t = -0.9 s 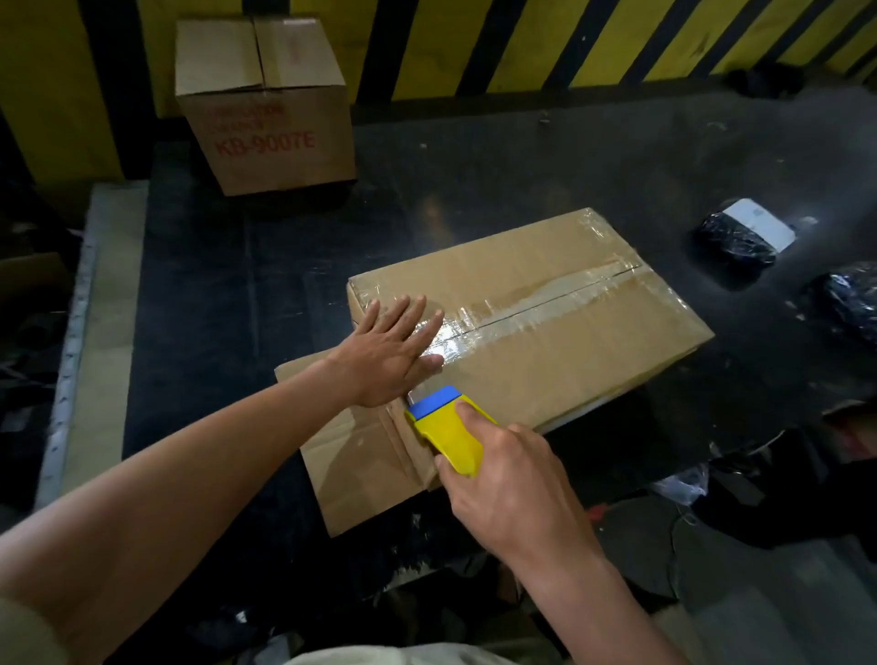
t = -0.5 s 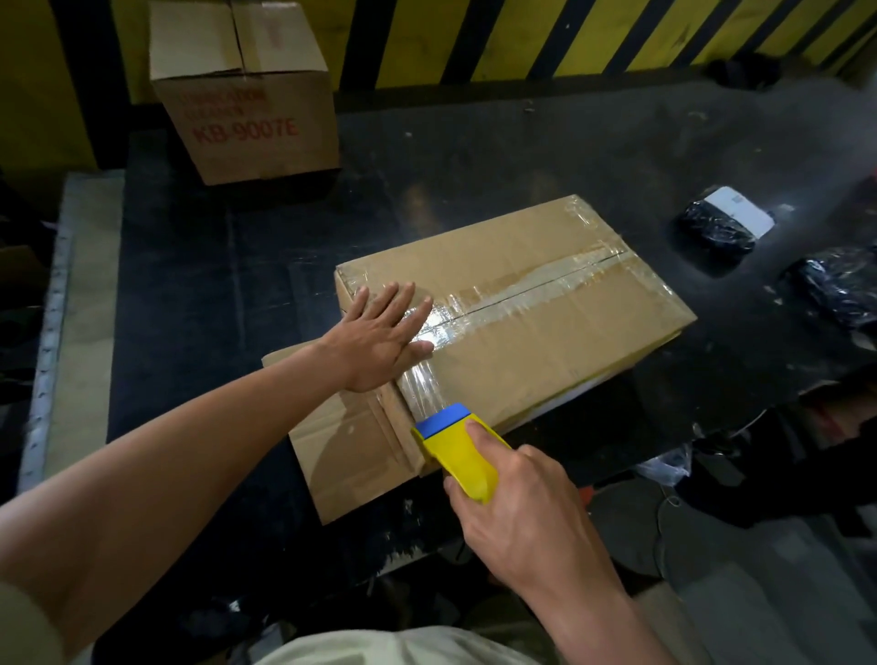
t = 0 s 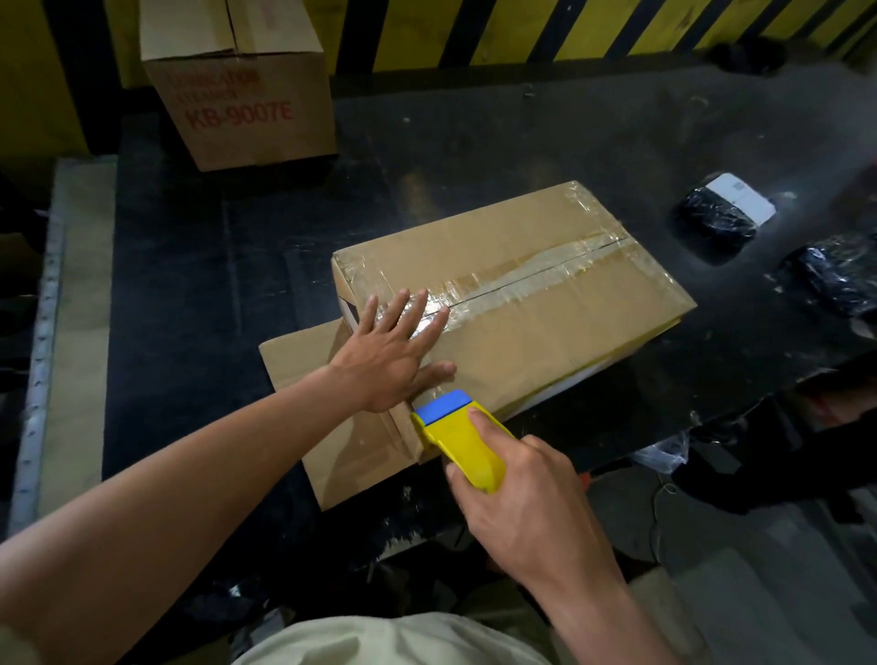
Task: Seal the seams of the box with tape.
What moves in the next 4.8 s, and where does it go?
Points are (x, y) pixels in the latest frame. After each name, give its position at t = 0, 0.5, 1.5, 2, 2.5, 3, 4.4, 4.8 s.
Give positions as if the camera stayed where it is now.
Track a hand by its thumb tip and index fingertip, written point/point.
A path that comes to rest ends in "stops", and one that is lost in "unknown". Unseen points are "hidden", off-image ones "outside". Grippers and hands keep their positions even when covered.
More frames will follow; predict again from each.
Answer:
yellow and blue tape dispenser: (460, 439) (479, 481) (483, 488) (480, 481) (490, 496) (543, 450) (722, 290) (713, 299)
left hand: (452, 366)/(444, 304) (455, 365)/(445, 304) (463, 392)/(445, 303) (464, 396)/(446, 304) (463, 395)/(448, 303) (427, 390)/(422, 298) (628, 290)/(589, 248) (606, 291)/(573, 249)
right hand: (447, 460)/(474, 390) (454, 507)/(485, 425) (464, 508)/(493, 436) (463, 454)/(480, 444) (468, 458)/(489, 471) (526, 422)/(541, 378) (700, 321)/(714, 287) (708, 303)/(703, 294)

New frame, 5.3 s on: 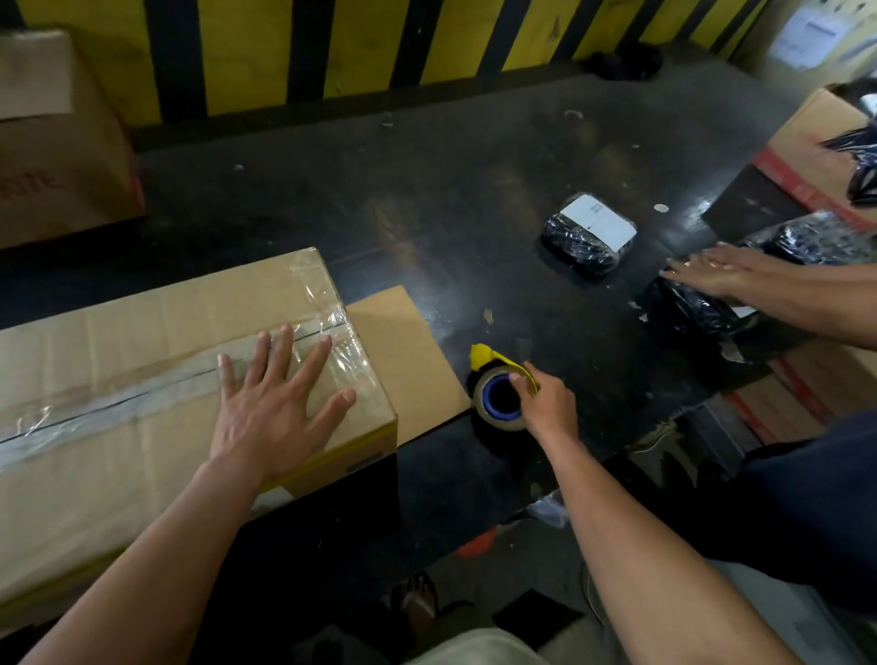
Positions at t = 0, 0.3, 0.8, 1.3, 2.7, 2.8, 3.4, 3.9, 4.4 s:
long cardboard box with yellow stripe (KB-2055): (178, 418) (170, 419) (132, 428) (138, 421) outside outside (27, 293) (66, 315) (65, 324)
yellow and blue tape dispenser: (500, 389) (502, 389) (486, 358) (482, 402) hidden hidden hidden hidden hidden
left hand: (349, 387)/(326, 332) (337, 391)/(316, 335) (316, 382)/(284, 342) (102, 416)/(89, 389) outside outside outside outside outside
right hand: (514, 376)/(528, 365) (524, 397)/(532, 359) (474, 362)/(485, 337) (295, 349)/(339, 307) (245, 101)/(229, 153) (245, 120)/(257, 159) (237, 252)/(293, 173) (244, 249)/(283, 186) (249, 266)/(297, 167)

